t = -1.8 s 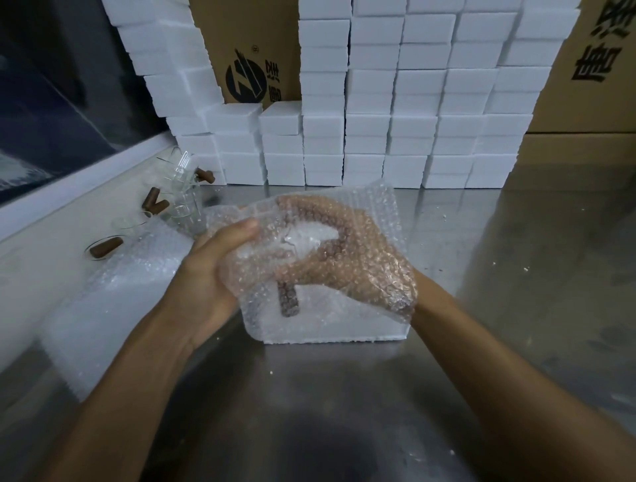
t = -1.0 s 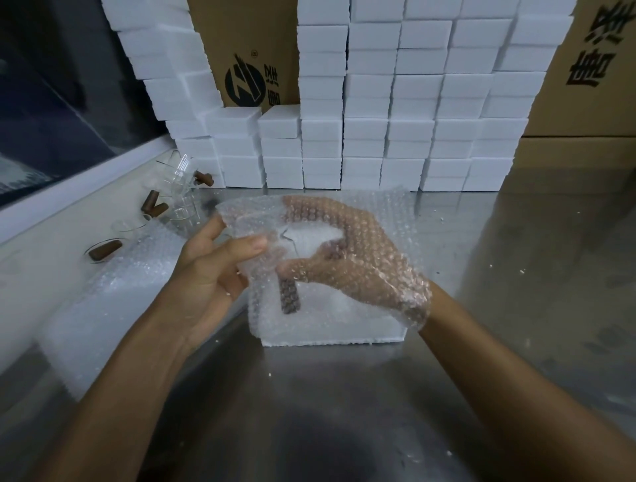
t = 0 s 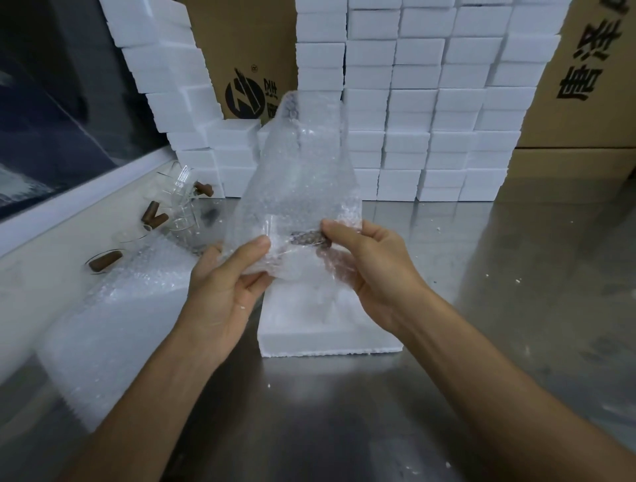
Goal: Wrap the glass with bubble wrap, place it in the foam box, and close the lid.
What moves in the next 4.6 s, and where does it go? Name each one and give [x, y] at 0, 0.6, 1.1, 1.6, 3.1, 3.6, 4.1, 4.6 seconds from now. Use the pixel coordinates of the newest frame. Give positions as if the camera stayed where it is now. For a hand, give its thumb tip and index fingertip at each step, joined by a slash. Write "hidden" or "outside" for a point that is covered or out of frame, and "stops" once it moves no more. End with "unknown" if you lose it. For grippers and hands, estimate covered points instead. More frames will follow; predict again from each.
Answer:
glass cup with wooden handle: [273, 244] [259, 269] [264, 279] [266, 278] [297, 291] [302, 287] [302, 291] [304, 291]
bubble wrap bag: [296, 194] [271, 206] [271, 237] [269, 244] [289, 278] [301, 280] [302, 292] [304, 289]
left hand: [268, 242]/[262, 221] [277, 251]/[273, 230] [272, 250]/[283, 232] [245, 222]/[275, 221] [251, 253]/[250, 222] [283, 275]/[286, 258] [295, 259]/[315, 290] [291, 288]/[299, 282]
right hand: [320, 224]/[319, 228] [333, 219]/[347, 207] [296, 249]/[305, 199] [300, 244]/[310, 236] [314, 238]/[326, 273] [314, 226]/[326, 256] [312, 226]/[326, 254] [316, 221]/[329, 253]

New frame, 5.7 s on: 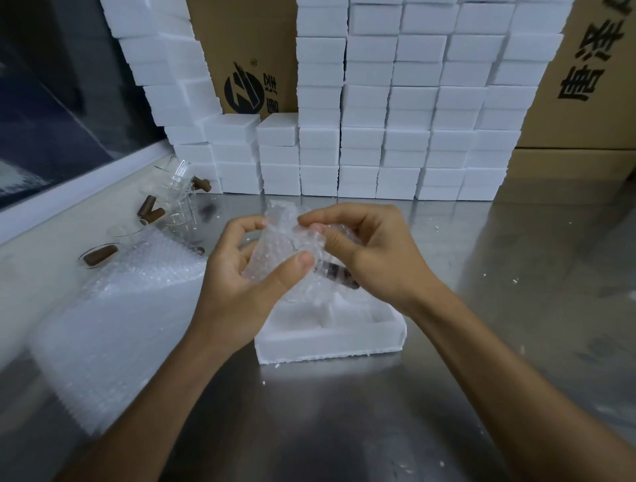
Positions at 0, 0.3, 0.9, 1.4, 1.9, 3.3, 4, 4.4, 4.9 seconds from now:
glass cup with wooden handle: [288, 260] [278, 262] [263, 256] [276, 273] [269, 271] [288, 252] [283, 258] [293, 251] [297, 256]
bubble wrap bag: [290, 250] [275, 257] [268, 253] [278, 271] [269, 267] [291, 249] [286, 255] [296, 247] [301, 255]
left hand: [307, 258]/[279, 219] [289, 240]/[280, 217] [249, 219]/[254, 212] [273, 237]/[286, 222] [223, 212]/[286, 229] [275, 248]/[297, 245] [272, 268]/[286, 237] [299, 281]/[276, 223] [317, 289]/[279, 220]
right hand: [317, 230]/[302, 225] [301, 253]/[272, 258] [288, 251]/[296, 213] [265, 263]/[273, 273] [274, 259]/[270, 264] [300, 253]/[295, 224] [299, 266]/[294, 243] [309, 266]/[304, 229] [309, 266]/[317, 228]

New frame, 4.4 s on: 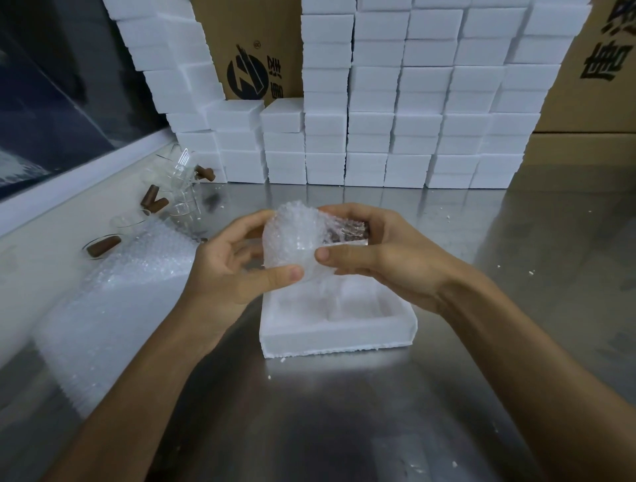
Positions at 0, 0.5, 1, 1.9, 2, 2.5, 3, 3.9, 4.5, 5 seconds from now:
glass cup with wooden handle: [298, 241] [303, 247] [299, 256] [308, 283] [308, 285] [306, 284] [309, 285] hidden hidden hidden
bubble wrap bag: [302, 238] [308, 246] [304, 254] [313, 283] [313, 285] [311, 284] [314, 285] hidden hidden hidden
white foam box lid: [333, 252] [333, 252] [333, 252] [333, 252] [333, 252] [333, 252] [333, 252] [345, 243] [345, 276] [334, 284]
left hand: [305, 273]/[281, 213] [324, 282]/[284, 210] [324, 284]/[290, 241] [322, 298]/[302, 239] [326, 301]/[308, 244] [313, 298]/[306, 251] [290, 251]/[282, 238] [264, 221]/[261, 212] [276, 237]/[272, 235] [270, 247]/[264, 244]
right hand: [316, 258]/[310, 219] [316, 258]/[323, 217] [323, 271]/[317, 226] [344, 283]/[349, 279] [349, 285]/[355, 281] [354, 281]/[356, 287] [373, 240]/[385, 236] [395, 184]/[389, 215] [376, 226]/[394, 259] [367, 231]/[389, 259]

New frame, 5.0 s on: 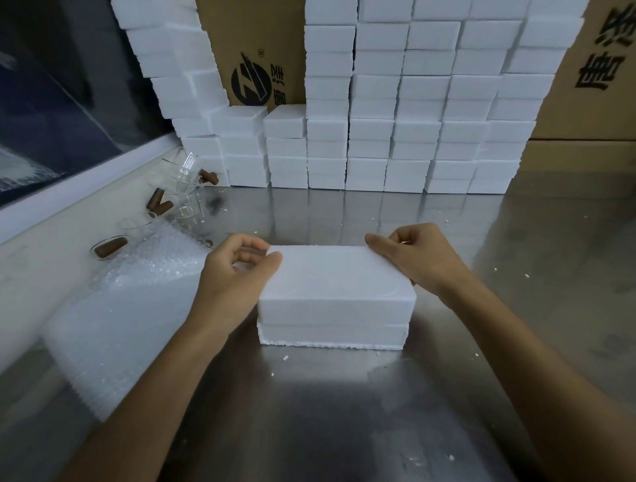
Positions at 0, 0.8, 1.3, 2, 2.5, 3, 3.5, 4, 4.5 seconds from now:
white foam box base: [333, 335] [332, 333] [334, 334] [335, 332] [335, 333] [335, 293] [314, 306] [314, 317] [296, 204]
white foam box lid: [336, 283] [336, 282] [337, 284] [338, 283] [338, 285] [346, 254] [326, 260] [314, 262] [291, 155]
left hand: [274, 248]/[268, 246] [294, 314]/[290, 247] [292, 331]/[289, 254] [289, 330]/[288, 255] [290, 331]/[288, 254] [309, 281]/[266, 231] [328, 254]/[291, 258] [302, 247]/[308, 267] [283, 243]/[307, 263]
right hand: [368, 233]/[389, 262] [373, 329]/[376, 255] [379, 333]/[374, 255] [393, 334]/[376, 258] [388, 332]/[377, 259] [385, 312]/[390, 244] [349, 325]/[368, 248] [348, 327]/[341, 255] [310, 212]/[308, 151]

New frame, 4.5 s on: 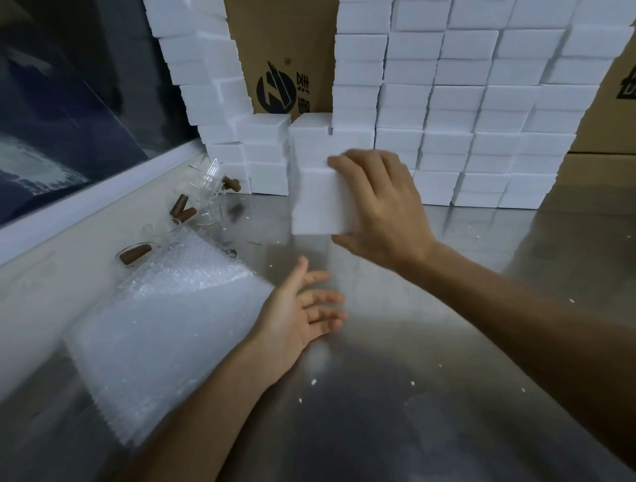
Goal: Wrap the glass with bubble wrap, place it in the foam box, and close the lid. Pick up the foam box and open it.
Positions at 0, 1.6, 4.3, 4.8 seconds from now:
white foam box base: [324, 216] [297, 132] [312, 117] [312, 117]
white foam box lid: [326, 167] [294, 100] [312, 94] [312, 94]
white foam box base: [265, 153] [265, 153] hidden [354, 289]
white foam box lid: [263, 128] [263, 128] hidden [349, 252]
right hand: [340, 226]/[342, 162] [323, 129]/[317, 74] unknown

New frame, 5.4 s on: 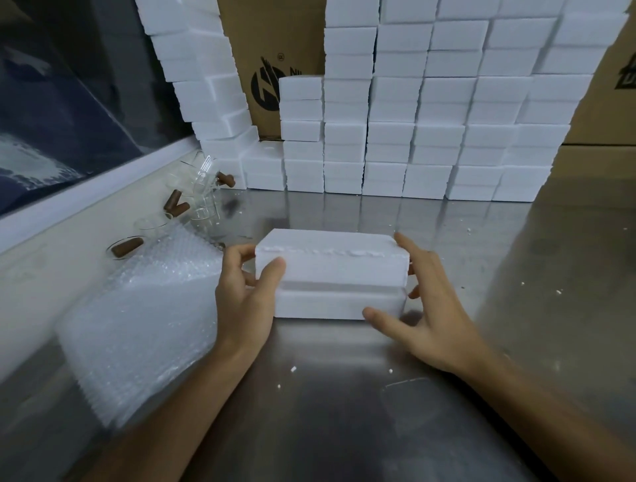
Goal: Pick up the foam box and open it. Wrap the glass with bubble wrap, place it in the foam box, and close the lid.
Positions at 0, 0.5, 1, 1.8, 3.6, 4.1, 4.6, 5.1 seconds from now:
white foam box base: [336, 301] [345, 334] stops
white foam box lid: [333, 256] [342, 235] [341, 247] [343, 265] hidden hidden [328, 268] [328, 268]
glass cup with wooden handle: [126, 248] [126, 248] [126, 248] [126, 248] [126, 249] [145, 204] [226, 209] [291, 249]
left hand: [279, 261]/[267, 251] [280, 253]/[277, 226] [296, 253]/[292, 236] [296, 269]/[290, 265] unknown
right hand: [370, 312]/[395, 234] [419, 253]/[407, 228] [410, 262]/[399, 234] [395, 271]/[391, 263] [158, 224]/[158, 227] [157, 196]/[160, 200] [243, 190]/[253, 205] [321, 217]/[306, 249]

